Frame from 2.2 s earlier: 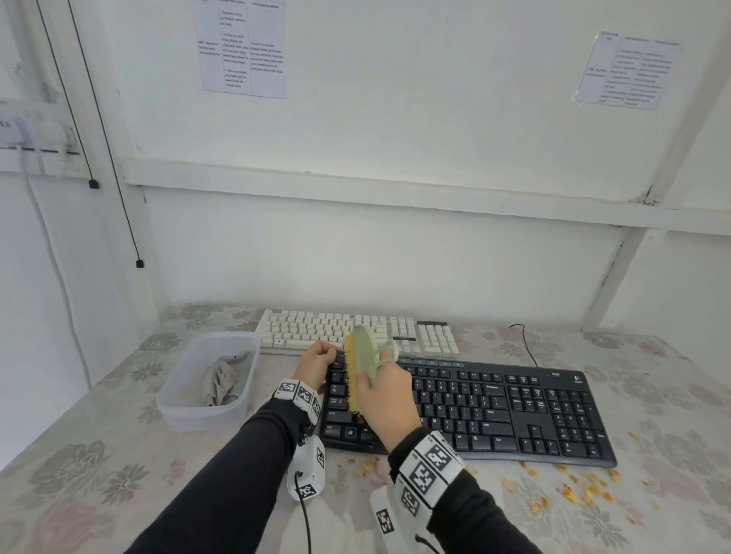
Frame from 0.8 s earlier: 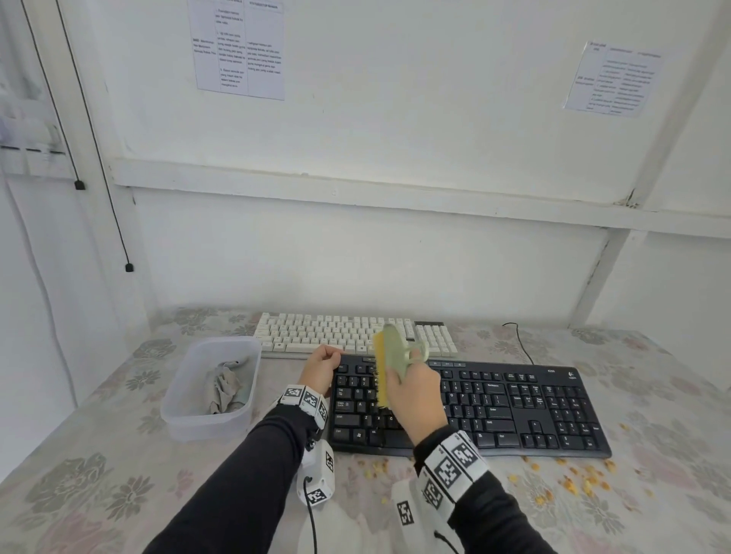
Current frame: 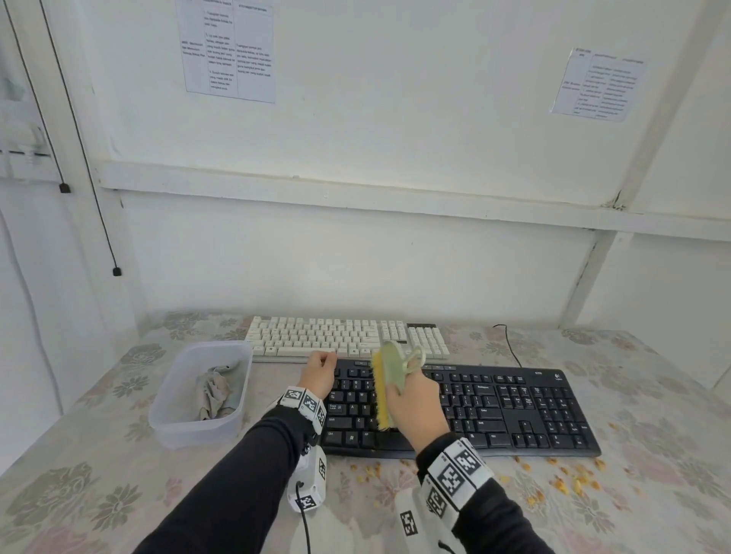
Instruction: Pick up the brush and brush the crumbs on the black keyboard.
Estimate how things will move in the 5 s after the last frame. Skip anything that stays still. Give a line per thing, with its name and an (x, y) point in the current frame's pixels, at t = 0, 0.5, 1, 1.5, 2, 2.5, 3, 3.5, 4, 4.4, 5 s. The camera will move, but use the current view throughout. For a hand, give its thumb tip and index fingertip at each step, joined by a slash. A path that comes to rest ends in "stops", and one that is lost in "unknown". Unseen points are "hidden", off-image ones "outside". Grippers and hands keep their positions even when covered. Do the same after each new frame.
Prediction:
pale green hand brush with yellow bristles: (388, 376) (390, 399) (386, 420) (387, 425) (441, 412) (442, 381) (422, 376) (433, 394) (446, 401) (451, 396) (441, 379)
right hand: (393, 379)/(400, 374) (394, 400)/(396, 402) (395, 418)/(396, 400) (395, 429)/(392, 420) (449, 419)/(445, 420) (447, 386)/(451, 385) (428, 382)/(435, 381) (447, 398)/(438, 376) (461, 407)/(451, 377) (466, 401)/(452, 378) (456, 377)/(442, 360)

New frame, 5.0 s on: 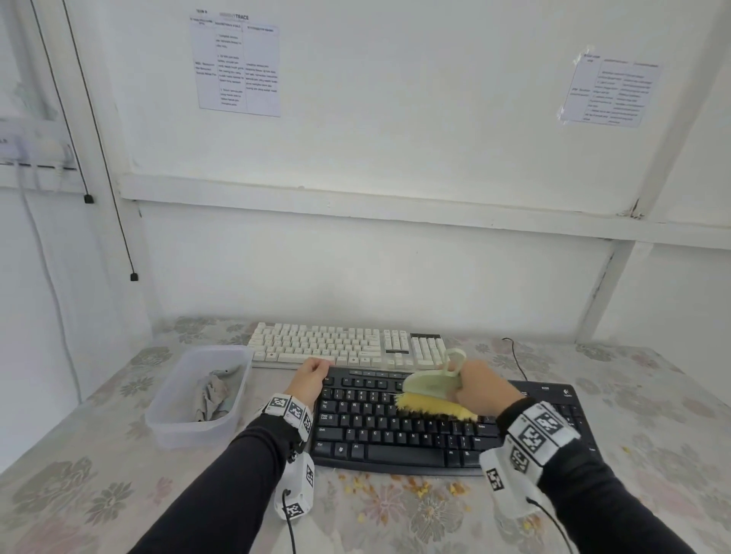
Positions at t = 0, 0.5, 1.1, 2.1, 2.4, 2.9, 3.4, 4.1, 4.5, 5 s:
pale green hand brush with yellow bristles: (434, 391) (352, 375) (351, 366) (357, 361) (431, 366) (538, 367) (452, 369) (450, 352) (350, 373) (457, 380)
right hand: (449, 389)/(437, 371) (369, 373)/(356, 356) (362, 371)/(364, 362) (369, 361)/(362, 336) (440, 370)/(438, 351) (548, 375)/(552, 370) (463, 375)/(461, 358) (458, 359)/(455, 339) (366, 372)/(352, 348) (468, 387)/(466, 371)

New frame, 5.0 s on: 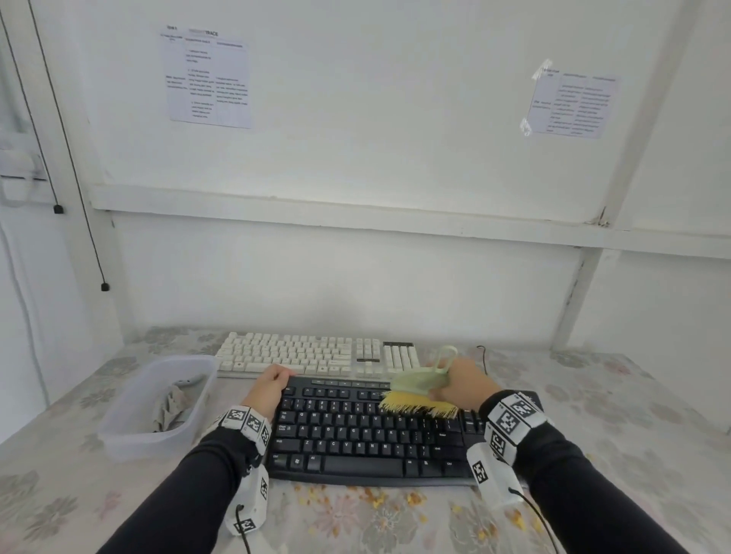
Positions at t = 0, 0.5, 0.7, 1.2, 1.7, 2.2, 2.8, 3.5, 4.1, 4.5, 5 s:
pale green hand brush with yellow bristles: (419, 387) (513, 395) (537, 394) (343, 381) (333, 395) (434, 402) (528, 405) (477, 403) (550, 390) (362, 388) (334, 404)
right hand: (429, 394)/(429, 378) (521, 403)/(528, 399) (552, 402)/(554, 402) (357, 381)/(360, 379) (346, 393)/(338, 368) (446, 406)/(450, 398) (541, 409)/(541, 394) (490, 407)/(487, 394) (558, 397)/(567, 391) (373, 390)/(374, 386) (353, 401)/(347, 387)

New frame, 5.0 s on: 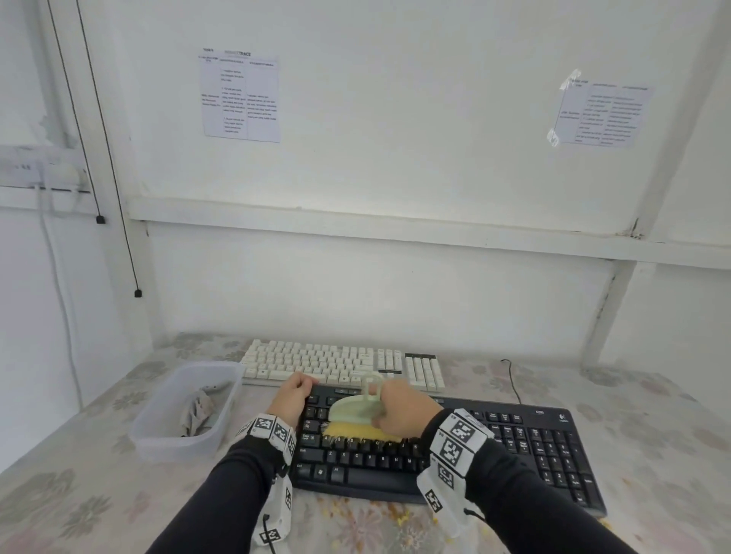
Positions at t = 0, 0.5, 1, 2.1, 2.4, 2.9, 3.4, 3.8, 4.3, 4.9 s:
pale green hand brush with yellow bristles: (358, 416) (455, 429) (551, 438) (325, 421) (342, 430) (422, 439) (517, 446) (579, 451) (517, 431) (534, 425)
right hand: (377, 413)/(370, 398) (467, 434)/(467, 427) (570, 446)/(561, 423) (343, 422)/(348, 429) (361, 428)/(359, 420) (433, 444)/(436, 436) (534, 449)/(517, 432) (599, 454)/(596, 443) (534, 435)/(532, 425) (548, 434)/(557, 431)

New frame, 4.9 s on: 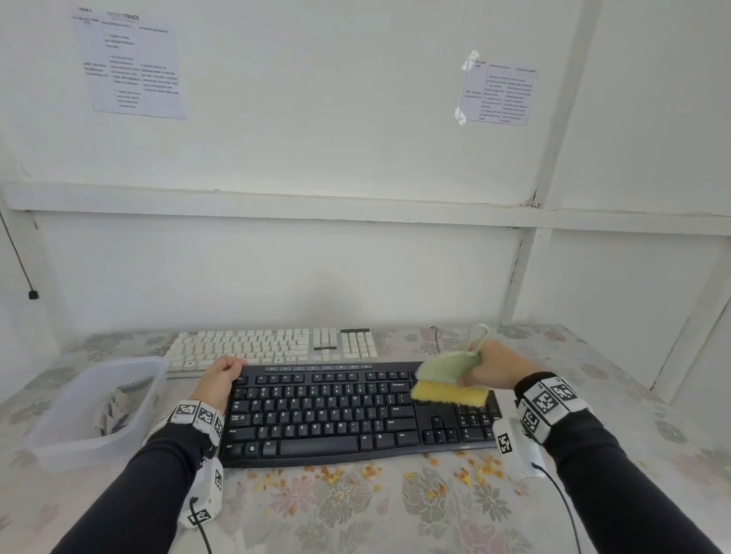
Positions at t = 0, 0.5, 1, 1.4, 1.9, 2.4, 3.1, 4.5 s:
pale green hand brush with yellow bristles: (448, 376) (265, 412) (316, 419) (378, 415) (461, 403) (508, 395) (287, 412) (352, 432)
right hand: (460, 382)/(466, 377) (279, 411)/(294, 412) (330, 415)/(314, 396) (389, 414)/(371, 394) (476, 405)/(459, 387) (523, 383)/(518, 383) (305, 414)/(308, 405) (364, 429)/(370, 426)

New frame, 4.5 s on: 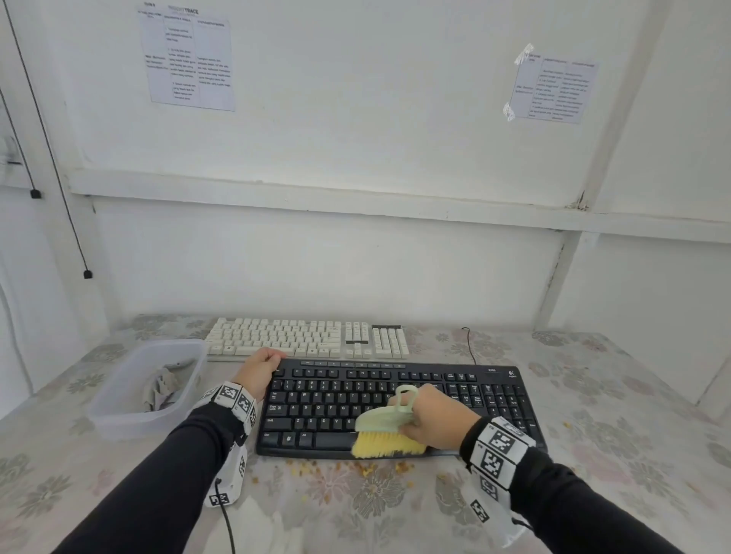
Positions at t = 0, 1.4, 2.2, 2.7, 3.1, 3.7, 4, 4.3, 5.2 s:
pale green hand brush with yellow bristles: (387, 427) (544, 431) (525, 392) (507, 351) (506, 397) (521, 390) (533, 390) (523, 385) (546, 413)
left hand: (275, 359)/(287, 359) (274, 358)/(287, 358) (278, 358)/(286, 359) (279, 360)/(284, 360) (280, 359)/(285, 360) (291, 363)/(289, 360) stops
right hand: (399, 425)/(404, 423) (562, 430)/(559, 429) (527, 378)/(537, 395) (512, 352)/(510, 355) (506, 377)/(512, 394) (525, 385)/(527, 395) (539, 384)/(546, 394) (531, 383)/(535, 395) (544, 384)/(552, 402)

